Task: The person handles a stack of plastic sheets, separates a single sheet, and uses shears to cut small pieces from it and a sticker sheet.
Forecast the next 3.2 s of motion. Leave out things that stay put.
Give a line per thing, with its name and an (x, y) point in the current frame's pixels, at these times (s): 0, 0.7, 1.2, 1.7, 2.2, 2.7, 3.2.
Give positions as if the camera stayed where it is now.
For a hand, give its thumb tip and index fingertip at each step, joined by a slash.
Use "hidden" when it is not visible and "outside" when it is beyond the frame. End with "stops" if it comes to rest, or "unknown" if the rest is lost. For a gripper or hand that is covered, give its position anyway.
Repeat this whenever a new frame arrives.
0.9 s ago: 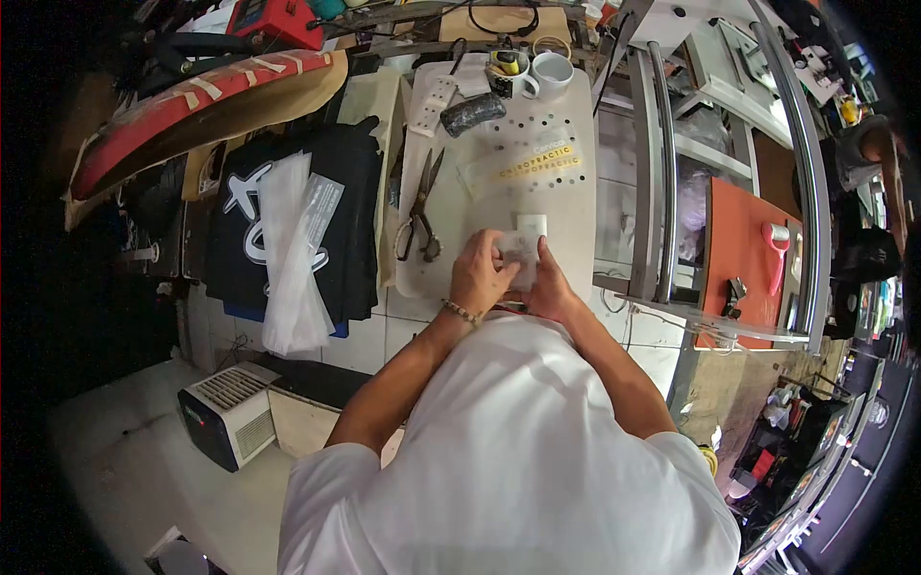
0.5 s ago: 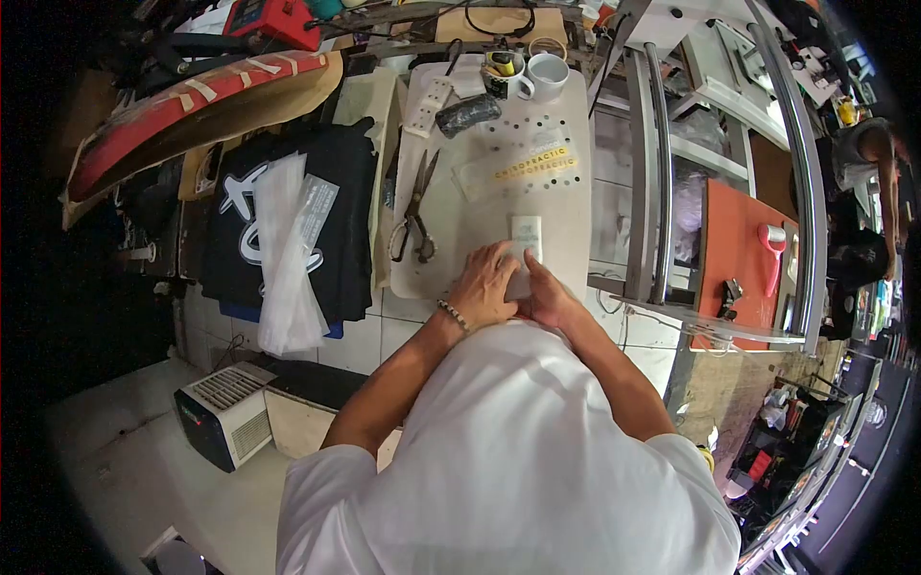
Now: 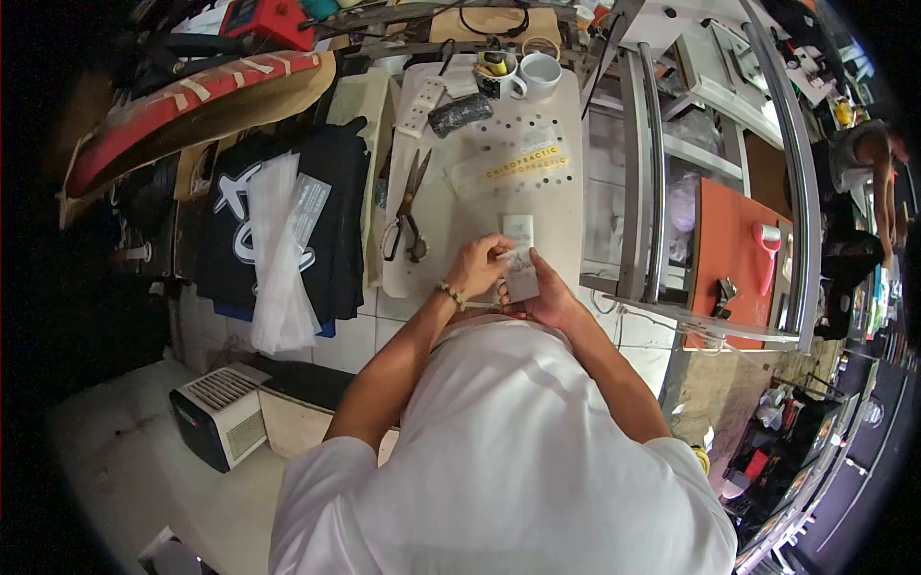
small translucent printed labels: (521, 273) (525, 256) (523, 249) (504, 242) stops
gray printed plastic sheet: (305, 213) (305, 213) (305, 213) (305, 213) (305, 213) (307, 241) (324, 224)
left hand: (508, 258)/(510, 241) (508, 267)/(521, 227) (514, 262)/(517, 225) (322, 271)/(318, 267) (285, 292)/(261, 273) (279, 289)/(256, 264) (295, 287)/(271, 257)
right hand: (535, 245)/(498, 264) (534, 273)/(541, 247) (529, 263)/(532, 245) (520, 235)/(521, 230) (354, 255)/(359, 253) (314, 248)/(328, 245) (316, 222)/(336, 206)

